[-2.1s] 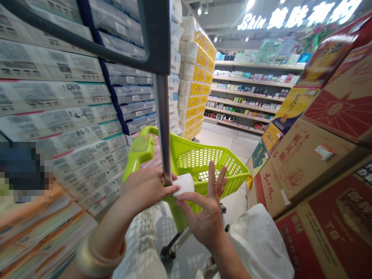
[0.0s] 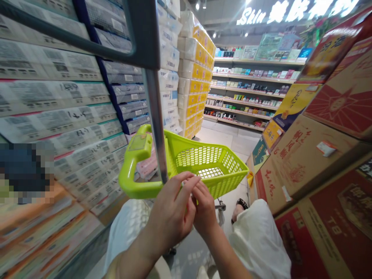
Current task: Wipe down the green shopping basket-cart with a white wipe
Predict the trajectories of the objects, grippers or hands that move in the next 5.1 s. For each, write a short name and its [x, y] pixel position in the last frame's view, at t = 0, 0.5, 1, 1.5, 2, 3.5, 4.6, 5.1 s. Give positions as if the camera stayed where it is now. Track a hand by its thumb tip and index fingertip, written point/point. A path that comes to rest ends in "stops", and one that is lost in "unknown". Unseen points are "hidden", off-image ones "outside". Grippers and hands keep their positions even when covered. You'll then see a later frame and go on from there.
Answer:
white wipe: [185, 184] [204, 181] [191, 191] [197, 190] [196, 183] [201, 184] [203, 184] [214, 186]
left hand: [185, 200]/[199, 180] [186, 190]/[191, 171] [178, 190]/[187, 173] [178, 190]/[187, 175] [178, 193]/[181, 181] [184, 192]/[184, 193] [182, 188]/[181, 190] [179, 186]/[176, 188]
right hand: [193, 194]/[184, 181] [206, 188]/[198, 177] [196, 198]/[188, 187] [205, 197]/[197, 185] [201, 190]/[193, 178] [207, 193]/[199, 181] [208, 191]/[200, 179] [217, 192]/[210, 181]

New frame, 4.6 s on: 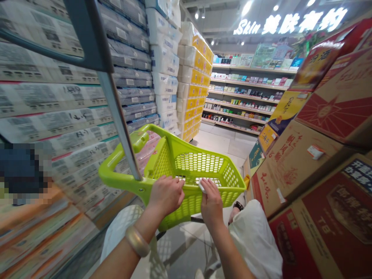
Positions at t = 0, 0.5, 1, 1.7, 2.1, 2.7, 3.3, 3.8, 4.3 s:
white wipe: [202, 186] [212, 188] [210, 188] [207, 191] [210, 189] [219, 190] [208, 191] [204, 191] [201, 190]
left hand: [181, 190]/[180, 191] [178, 187]/[175, 189] [194, 197]/[196, 184] [192, 196]/[194, 189] stops
right hand: [206, 193]/[199, 181] [215, 194]/[208, 183] [213, 197]/[207, 184] [210, 198]/[204, 184] [214, 198]/[207, 185] [221, 197]/[216, 185] [214, 201]/[207, 187] [210, 200]/[203, 187] [207, 199]/[199, 187]

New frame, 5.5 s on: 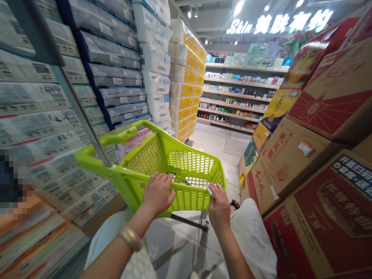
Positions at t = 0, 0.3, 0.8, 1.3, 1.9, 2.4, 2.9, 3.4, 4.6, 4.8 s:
green shopping cart: [164, 168] [164, 165] [164, 164] [164, 169] [164, 171] [165, 171] [168, 172] [171, 173] [179, 171] [180, 171]
white wipe: [210, 189] [201, 190] [183, 192] [187, 205] [187, 214] [190, 217] [187, 214] [188, 211] [193, 220] [196, 222]
left hand: [173, 189]/[175, 180] [184, 195]/[188, 178] [176, 197]/[182, 185] [171, 202]/[177, 193] [169, 207]/[176, 199] [167, 208]/[176, 201] [168, 211]/[178, 203] [173, 212]/[185, 203] [174, 199]/[179, 199] [176, 198]/[180, 188]
right hand: [214, 197]/[207, 185] [207, 199]/[199, 186] [187, 200]/[179, 189] [194, 213]/[183, 203] [196, 221]/[182, 212] [199, 225]/[184, 215] [197, 222]/[181, 214] [197, 218]/[182, 209] [202, 232]/[187, 220] [205, 233]/[192, 220]

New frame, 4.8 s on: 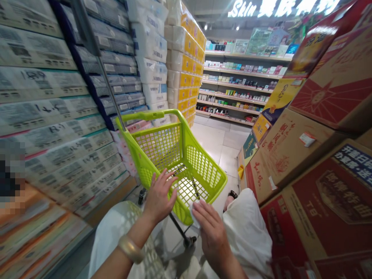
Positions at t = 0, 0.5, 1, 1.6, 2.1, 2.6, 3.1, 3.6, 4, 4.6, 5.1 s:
white wipe: [195, 212] [206, 201] [199, 209] [193, 211] [188, 215] [192, 213] [198, 208] [200, 207] [187, 215] [205, 205] [210, 202]
left hand: [175, 188]/[179, 179] [175, 190]/[182, 187] [176, 193]/[184, 191] [173, 198]/[183, 198] [172, 199]/[181, 200] [170, 200]/[179, 202] stops
right hand: [204, 222]/[191, 209] [210, 212]/[200, 197] [205, 221]/[192, 207] [200, 223]/[187, 210] [199, 226]/[185, 214] [202, 223]/[189, 211] [205, 219]/[193, 208] [207, 220]/[195, 208] [198, 227]/[184, 217] [212, 217]/[201, 204] [217, 213]/[207, 200]

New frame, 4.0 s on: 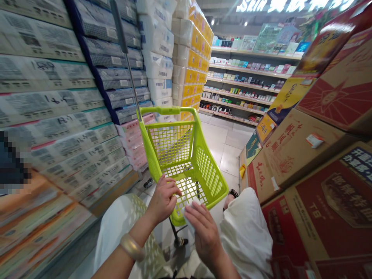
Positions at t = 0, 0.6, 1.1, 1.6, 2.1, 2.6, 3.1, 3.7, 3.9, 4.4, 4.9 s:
white wipe: [189, 210] [208, 202] [212, 199] [212, 200] [212, 201] [206, 202] [206, 204] [215, 200] [189, 212] [194, 211] [187, 212]
right hand: [200, 223]/[187, 212] [214, 213]/[204, 200] [219, 210]/[210, 197] [218, 211]/[209, 198] [219, 212]/[210, 199] [213, 216]/[202, 201] [214, 216]/[203, 202] [220, 212]/[212, 197] [200, 226]/[186, 215] [203, 222]/[190, 211] [197, 227]/[184, 216]

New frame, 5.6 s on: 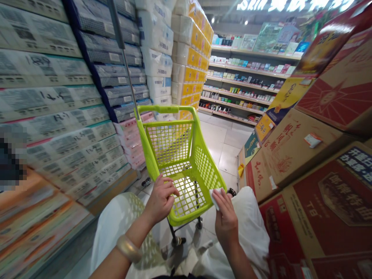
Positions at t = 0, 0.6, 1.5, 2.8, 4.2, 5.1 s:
white wipe: [214, 198] [195, 204] [216, 200] [197, 207] [180, 208] [189, 198]
left hand: [170, 196]/[179, 199] [171, 195]/[180, 198] [170, 196]/[179, 199] [171, 197]/[180, 200] [175, 187]/[181, 176] [176, 198]/[172, 206]
right hand: [220, 208]/[211, 194] [203, 218]/[190, 203] [220, 211]/[212, 197] [205, 217]/[192, 206] [186, 219]/[171, 210] [196, 207]/[183, 202]

